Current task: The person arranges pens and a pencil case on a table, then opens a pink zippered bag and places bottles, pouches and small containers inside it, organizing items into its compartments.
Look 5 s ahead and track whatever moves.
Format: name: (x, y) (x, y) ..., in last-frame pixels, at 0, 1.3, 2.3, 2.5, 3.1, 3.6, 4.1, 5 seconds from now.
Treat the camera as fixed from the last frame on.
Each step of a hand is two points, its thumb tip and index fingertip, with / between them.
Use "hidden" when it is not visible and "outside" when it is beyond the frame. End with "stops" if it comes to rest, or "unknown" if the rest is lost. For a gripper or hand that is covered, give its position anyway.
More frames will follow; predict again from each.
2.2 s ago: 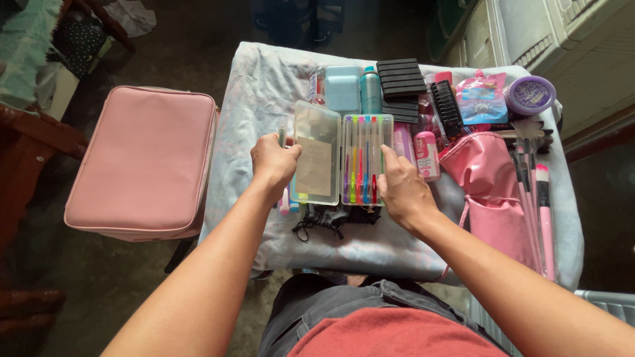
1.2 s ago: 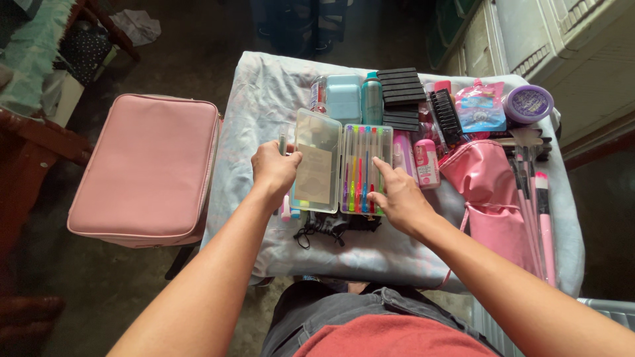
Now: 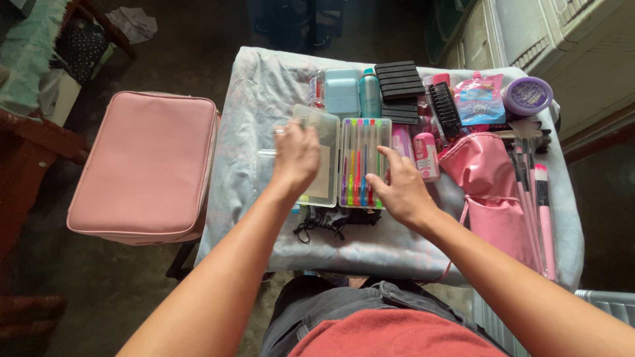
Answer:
clear plastic neon gel pen case: (341, 161) (342, 160) (343, 164) (344, 164) (343, 166) (365, 169) (367, 174) (377, 140)
left hand: (310, 128)/(301, 125) (295, 143)/(268, 118) (297, 167)/(300, 149) (297, 166)/(300, 148) (296, 165)/(298, 147) (358, 180)/(359, 157) (355, 181)/(338, 156) (372, 140)/(362, 137)
right hand: (369, 178)/(383, 147) (386, 159)/(399, 142) (389, 184)/(398, 152) (387, 189)/(396, 162) (386, 188)/(399, 171) (401, 178)/(397, 178) (381, 191)/(374, 194) (402, 160)/(401, 156)

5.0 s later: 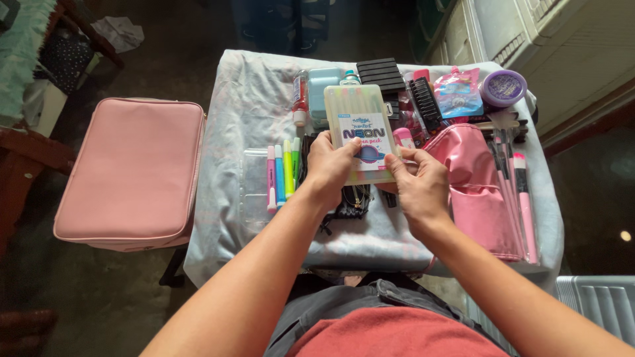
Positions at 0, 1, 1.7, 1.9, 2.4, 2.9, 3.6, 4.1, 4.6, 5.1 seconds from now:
clear plastic neon gel pen case: (359, 135) (365, 150) (368, 156) (359, 173) stops
large pink zippered bag: (132, 171) (132, 171) (132, 171) (132, 171) (132, 171) (162, 170) (166, 166) (151, 160) (90, 108) (231, 78)
left hand: (359, 138)/(349, 136) (362, 145)/(348, 141) (339, 157)/(334, 141) (314, 143)/(311, 130) (236, 152)/(237, 139) (155, 202)/(114, 186) (137, 206)/(114, 214) (126, 196)/(123, 196) (93, 188)/(83, 188) (202, 147)/(189, 141)
right hand: (388, 156)/(388, 152) (383, 155)/(389, 138) (389, 163)/(395, 139) (373, 151)/(366, 137) (283, 151)/(276, 145) (237, 191)/(239, 196) (244, 199)/(244, 212) (232, 188)/(245, 187) (251, 150)/(258, 146) (376, 124)/(380, 122)

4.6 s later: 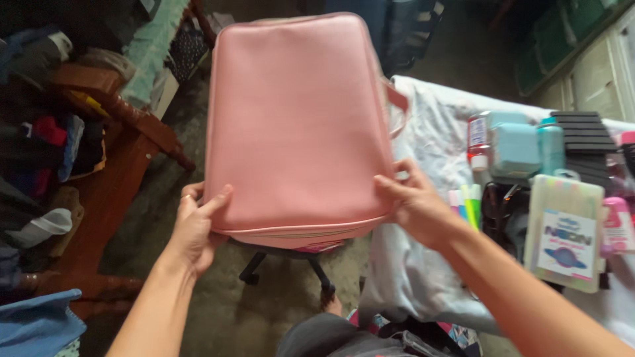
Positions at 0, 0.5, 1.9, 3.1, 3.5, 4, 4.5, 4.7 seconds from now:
large pink zippered bag: (296, 129) (516, 139) (490, 171) (467, 192) (475, 186) (465, 208) (465, 205) (468, 202)
left hand: (228, 188)/(212, 184) (347, 169)/(325, 158) (396, 134)/(371, 94) (439, 89)/(432, 81) (443, 87)/(437, 79) (439, 99)/(432, 88) (427, 108)/(425, 79) (402, 122)/(387, 85)
right hand: (382, 176)/(384, 171) (543, 176)/(540, 172) (530, 120)/(544, 103) (465, 78)/(472, 84) (464, 72)/(456, 82) (523, 89)/(511, 109) (539, 113)/(523, 120) (545, 122)/(536, 116)

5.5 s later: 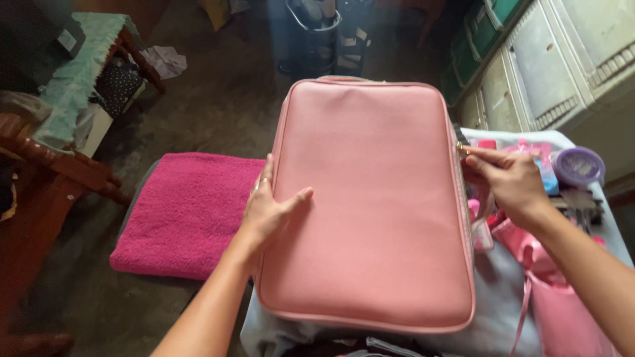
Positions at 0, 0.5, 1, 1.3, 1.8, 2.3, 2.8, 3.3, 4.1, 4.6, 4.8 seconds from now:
large pink zippered bag: (367, 203) (375, 174) (363, 168) (368, 166) (369, 159) (363, 158) (366, 156) (373, 159) (371, 164) (364, 169) (367, 170)
left hand: (309, 190)/(264, 154) (316, 176)/(269, 142) (304, 170)/(255, 143) (301, 201)/(259, 184) (298, 191)/(254, 179) (291, 187)/(247, 177) (292, 180)/(255, 172) (310, 213)/(298, 225) (288, 264)/(284, 275) (244, 238)/(253, 230) (251, 238)/(254, 203)
right hand: (473, 160)/(463, 151) (487, 184)/(480, 173) (486, 237)/(481, 224) (484, 231)/(480, 216) (483, 264)/(476, 244) (472, 279)/(460, 260) (362, 278)/(371, 278) (309, 262)/(314, 270) (354, 267)/(352, 239) (352, 269)/(347, 248) (361, 264)/(359, 242)

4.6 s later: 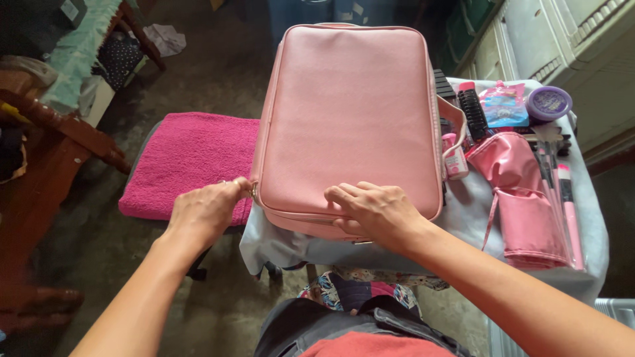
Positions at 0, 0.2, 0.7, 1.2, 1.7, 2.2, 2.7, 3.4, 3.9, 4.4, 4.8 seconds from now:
large pink zippered bag: (349, 125) (352, 126) (347, 124) (342, 137) (332, 143) (335, 142) (341, 145) stops
silver quilted pouch: hidden hidden hidden (323, 108) (323, 108) (323, 108) (323, 108) (339, 124) (353, 99) (459, 131) (462, 140)
left hand: (238, 191)/(247, 186) (245, 191)/(247, 160) (332, 225)/(333, 163) (271, 163)/(261, 130) (145, 146)/(141, 146) (191, 202)/(213, 191) (236, 183)/(235, 184) (301, 135)/(295, 118) (300, 81)/(285, 60) (346, 96)/(333, 78) (376, 125)/(355, 115)
right hand: (336, 218)/(332, 199) (345, 213)/(344, 194) (435, 159)/(437, 151) (407, 179)/(402, 163) (412, 188)/(407, 175) (418, 192)/(413, 180) (400, 159)/(409, 144) (402, 144)/(396, 152) (449, 118)/(418, 109) (541, 144)/(516, 141) (550, 143)/(516, 144)

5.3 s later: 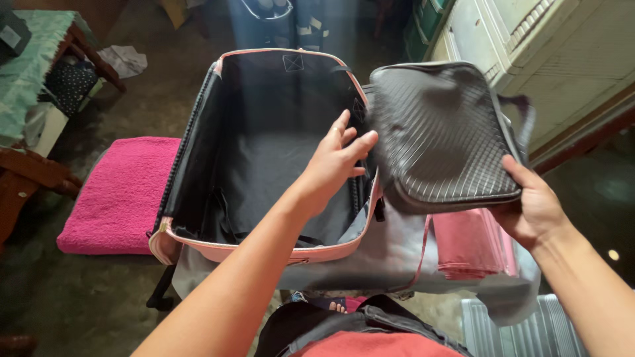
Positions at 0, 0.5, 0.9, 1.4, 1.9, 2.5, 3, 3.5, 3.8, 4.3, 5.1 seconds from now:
large pink zippered bag: (273, 159) (273, 159) (273, 159) (284, 158) (278, 161) (252, 159) (254, 166) (280, 152) (281, 159) (274, 153) (267, 153)
silver quilted pouch: (442, 136) (453, 155) (449, 150) (445, 153) (454, 151) stops
left hand: (373, 135)/(344, 111) (295, 142)/(284, 123) (278, 150)/(271, 134) (192, 165)/(182, 152) (185, 215)/(192, 216) (108, 224)/(54, 196) (171, 193)/(159, 164) (248, 209)/(283, 160) (267, 218)/(278, 177) (208, 199)/(197, 169) (207, 192)/(208, 176)
right hand: (507, 156)/(483, 154) (511, 182)/(498, 182) (502, 173)/(502, 176) (462, 158)/(475, 135) (371, 169)/(378, 131) (392, 181)/(395, 130) (391, 171)/(390, 131) (429, 119)/(391, 121) (393, 117)/(373, 106) (379, 128)/(369, 118) (349, 144)/(360, 130)

